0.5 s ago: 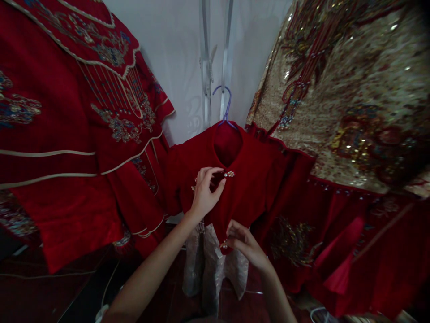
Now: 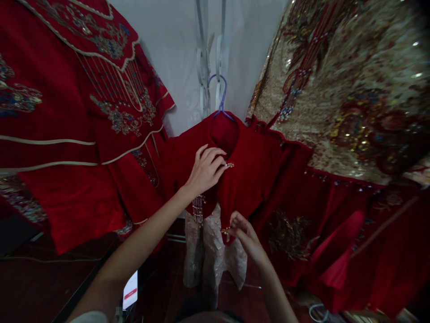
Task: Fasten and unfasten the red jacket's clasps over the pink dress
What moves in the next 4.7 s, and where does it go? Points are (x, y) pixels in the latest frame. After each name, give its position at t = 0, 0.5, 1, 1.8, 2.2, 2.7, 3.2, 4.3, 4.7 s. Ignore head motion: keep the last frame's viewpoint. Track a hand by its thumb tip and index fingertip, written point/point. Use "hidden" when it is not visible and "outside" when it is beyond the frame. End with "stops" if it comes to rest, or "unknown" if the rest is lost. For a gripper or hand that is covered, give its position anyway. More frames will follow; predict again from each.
short red jacket with clasps: (225, 178) (222, 178) (212, 178) (221, 139) (169, 172) (160, 182) (180, 185) (196, 210) (209, 202)
pink brocade sleeveless dress: (213, 253) (213, 253) (213, 253) (213, 253) (212, 220) (213, 219) (220, 217) (239, 240) (249, 242)
left hand: (226, 168)/(227, 167) (220, 168)/(221, 168) (211, 162)/(202, 142) (169, 143)/(175, 134) (164, 136)/(166, 136) (159, 149)/(165, 149) (179, 140)/(181, 138) (220, 175)/(228, 177) (229, 168)/(231, 170)
right hand: (229, 230)/(232, 226) (223, 224)/(225, 224) (209, 160)/(215, 146) (266, 131)/(270, 141) (251, 144)/(259, 152) (261, 144)/(261, 145) (263, 140)/(265, 142) (283, 175)/(283, 170) (299, 171)/(300, 168)

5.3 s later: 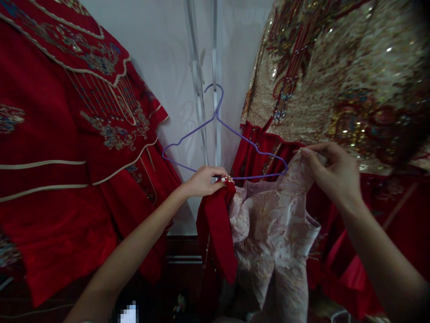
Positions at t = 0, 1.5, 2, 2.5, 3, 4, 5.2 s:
short red jacket with clasps: (216, 229) (165, 209) (168, 202) (155, 209) (195, 152) (217, 159) (219, 151)
pink brocade sleeveless dress: (272, 251) (232, 234) (231, 233) (231, 232) (227, 253) stops
purple wire hanger: (218, 133) (224, 128) (224, 127) (223, 127) stops
left hand: (227, 183)/(229, 185) (162, 163)/(161, 160) (175, 150)/(176, 149) (142, 148)/(145, 149) (190, 125)/(193, 128) (197, 131)/(199, 135) (167, 148)/(164, 144)
right hand: (303, 152)/(304, 151) (265, 130)/(274, 144) (267, 132)/(275, 145) (263, 132)/(273, 146) (276, 124)/(261, 144) (247, 156)/(247, 149) (273, 156)/(278, 147)

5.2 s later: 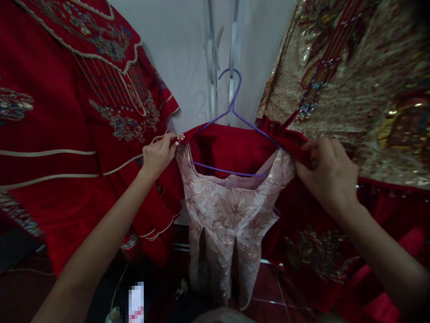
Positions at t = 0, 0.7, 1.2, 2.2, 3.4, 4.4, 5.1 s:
short red jacket with clasps: (232, 149) (231, 155) (236, 176) (235, 179) (235, 182) (239, 191) (240, 186)
left hand: (175, 143)/(172, 138) (204, 164)/(206, 160) (231, 180)/(228, 176) (233, 182)/(237, 182) (238, 185)/(243, 184) (194, 196)/(211, 187) (214, 205)/(212, 201)
right hand: (297, 159)/(304, 149) (258, 156)/(257, 151) (243, 181)/(248, 168) (238, 176)/(232, 170) (234, 190)/(245, 161) (239, 201)/(233, 186) (219, 212)/(216, 201)

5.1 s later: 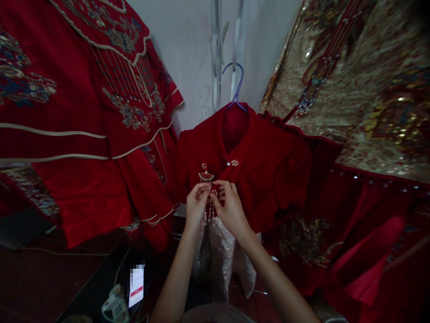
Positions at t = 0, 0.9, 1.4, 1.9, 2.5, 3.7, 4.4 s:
left hand: (212, 189)/(210, 186) (208, 174)/(205, 168) (206, 176)/(205, 169) (206, 175)/(205, 171) (228, 210)/(225, 194) (215, 197)/(197, 185) (211, 203)/(207, 202)
right hand: (216, 195)/(214, 184) (215, 170)/(209, 169) (211, 173)/(210, 170) (215, 174)/(212, 168) (230, 204)/(228, 199) (233, 212)/(235, 209) (226, 205)/(227, 202)

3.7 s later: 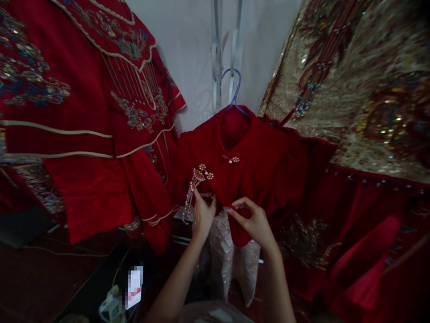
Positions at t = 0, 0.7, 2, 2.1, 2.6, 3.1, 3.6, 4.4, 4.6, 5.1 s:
left hand: (214, 197)/(197, 184) (210, 202)/(206, 201) (209, 203)/(210, 200) (209, 203)/(211, 200) (204, 203)/(205, 197) (212, 206)/(213, 202) (210, 209)/(212, 197) (210, 204)/(213, 198) (210, 204)/(212, 200) (210, 202)/(209, 202)
right hand: (231, 210)/(233, 207) (224, 204)/(226, 202) (216, 200)/(215, 197) (216, 199)/(214, 197) (232, 197)/(230, 195) (219, 202)/(220, 200) (218, 201)/(221, 198) (219, 202)/(220, 201) stops

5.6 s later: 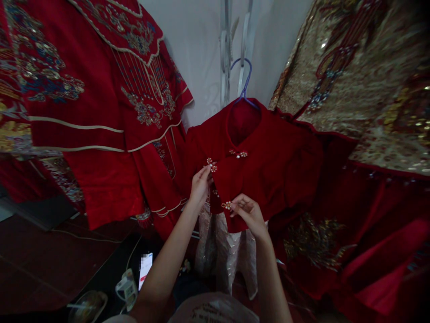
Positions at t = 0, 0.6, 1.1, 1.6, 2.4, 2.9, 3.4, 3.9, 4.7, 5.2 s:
short red jacket with clasps: (244, 168) (244, 169) (245, 169) (245, 169) (243, 133) (177, 174) (183, 174) (190, 177) (189, 201) (226, 208)
pink brocade sleeveless dress: (228, 249) (228, 249) (228, 249) (228, 249) (228, 249) (236, 211) (235, 210) (238, 212) (242, 231) (271, 249)
left hand: (211, 167)/(214, 164) (229, 159)/(230, 152) (240, 158)/(239, 154) (233, 149)/(234, 144) (187, 117)/(194, 110) (179, 134)/(176, 130) (197, 139)/(201, 138) (202, 132)/(202, 130) (198, 171)/(203, 171) (247, 160)/(254, 161)
right hand: (232, 204)/(233, 206) (229, 213)/(231, 212) (234, 222)/(237, 221) (240, 161)/(240, 157) (301, 126)/(305, 128) (292, 134)/(291, 134) (290, 134)/(290, 134) (296, 129)/(298, 128) (308, 166)/(308, 163) (335, 158)/(335, 155)

